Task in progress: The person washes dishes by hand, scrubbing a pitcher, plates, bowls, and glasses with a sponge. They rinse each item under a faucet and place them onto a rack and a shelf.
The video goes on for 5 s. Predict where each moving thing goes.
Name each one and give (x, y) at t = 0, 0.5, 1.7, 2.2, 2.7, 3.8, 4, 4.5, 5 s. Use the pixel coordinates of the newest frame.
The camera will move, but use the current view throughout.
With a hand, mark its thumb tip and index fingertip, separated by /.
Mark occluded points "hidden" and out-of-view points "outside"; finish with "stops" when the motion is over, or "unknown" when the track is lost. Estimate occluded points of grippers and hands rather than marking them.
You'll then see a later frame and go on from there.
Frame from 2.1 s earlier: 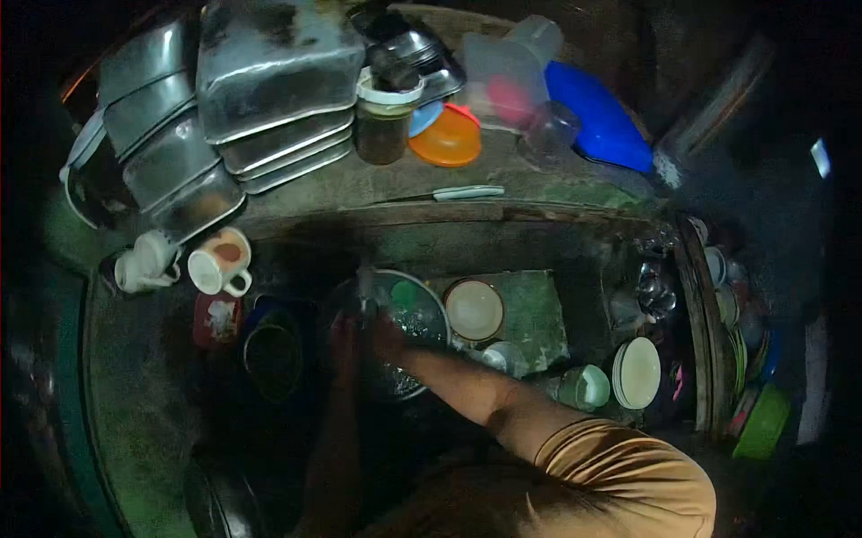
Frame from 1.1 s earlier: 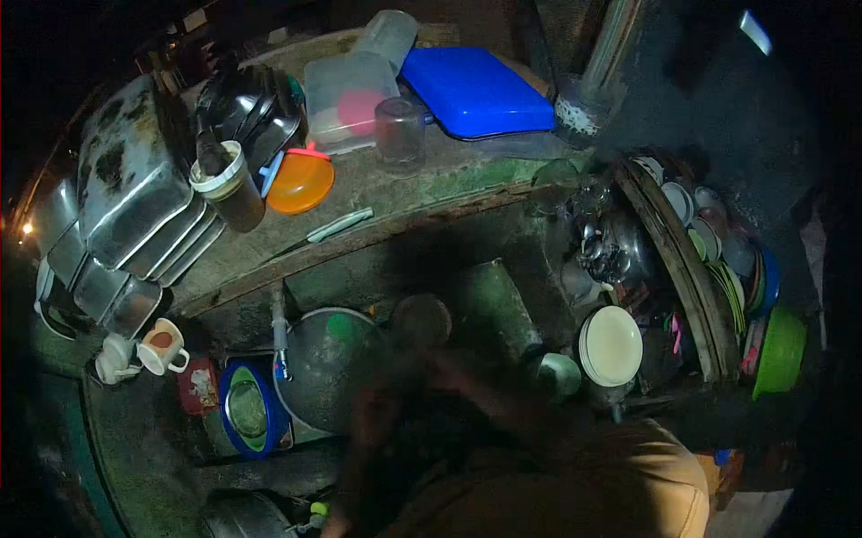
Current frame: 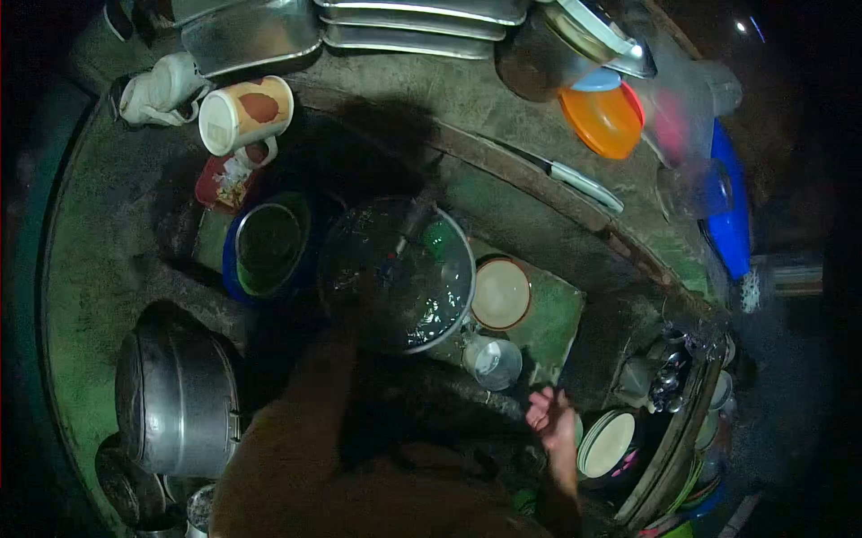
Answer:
clear drinking glass: hidden (488, 363) (399, 277) (390, 262) (370, 276) (716, 302) (717, 297) (705, 314) (705, 314)
left hand: (377, 291)/(372, 272) (377, 297)/(376, 276) (394, 302)/(384, 261) (373, 254)/(381, 248) (365, 287)/(365, 275) (731, 362)/(761, 324) (722, 343)/(739, 294) (402, 307)/(397, 291) (393, 291)/(385, 275)
right hand: (566, 390)/(548, 390) (523, 370)/(508, 370) (394, 307)/(399, 298) (380, 289)/(393, 284) (365, 295)/(367, 279) (712, 321)/(710, 309) (691, 309)/(691, 308) (640, 342)/(621, 335) (553, 395)/(532, 398)

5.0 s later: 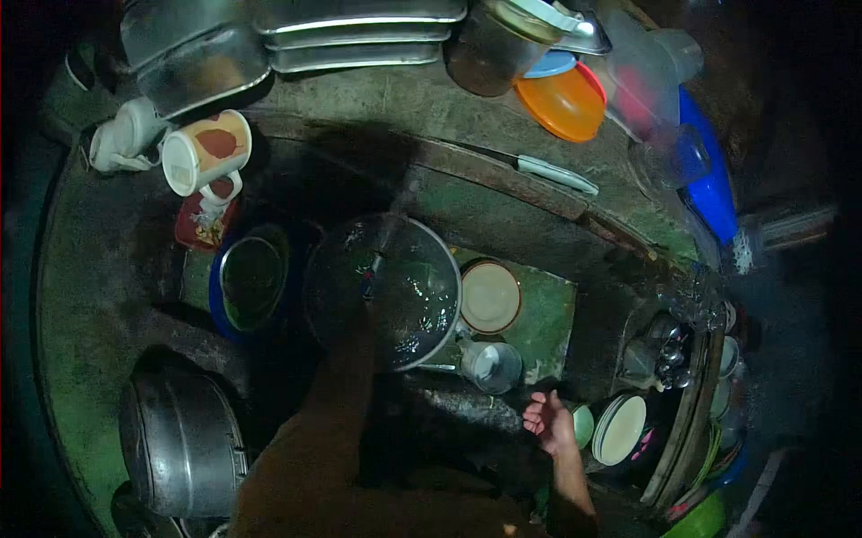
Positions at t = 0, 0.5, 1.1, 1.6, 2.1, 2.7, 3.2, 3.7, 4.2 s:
clear glass jar: hidden (456, 348) (376, 333) (367, 295) hidden hidden (680, 356) (706, 294) (650, 282)
left hand: (381, 309)/(372, 294) (382, 321)/(371, 298) (375, 334)/(388, 309) (387, 305)/(386, 286) (409, 327)/(404, 306) (493, 387)/(491, 352) (489, 408)/(493, 384) (416, 364)/(415, 354) (381, 318)/(377, 314)
right hand: (556, 391)/(536, 397) (475, 347)/(465, 350) (376, 309)/(386, 278) (367, 331)/(375, 329) (382, 318)/(377, 313) (473, 354)/(467, 337) (674, 328)/(665, 305) (678, 283)/(671, 268) (634, 296)/(623, 285)

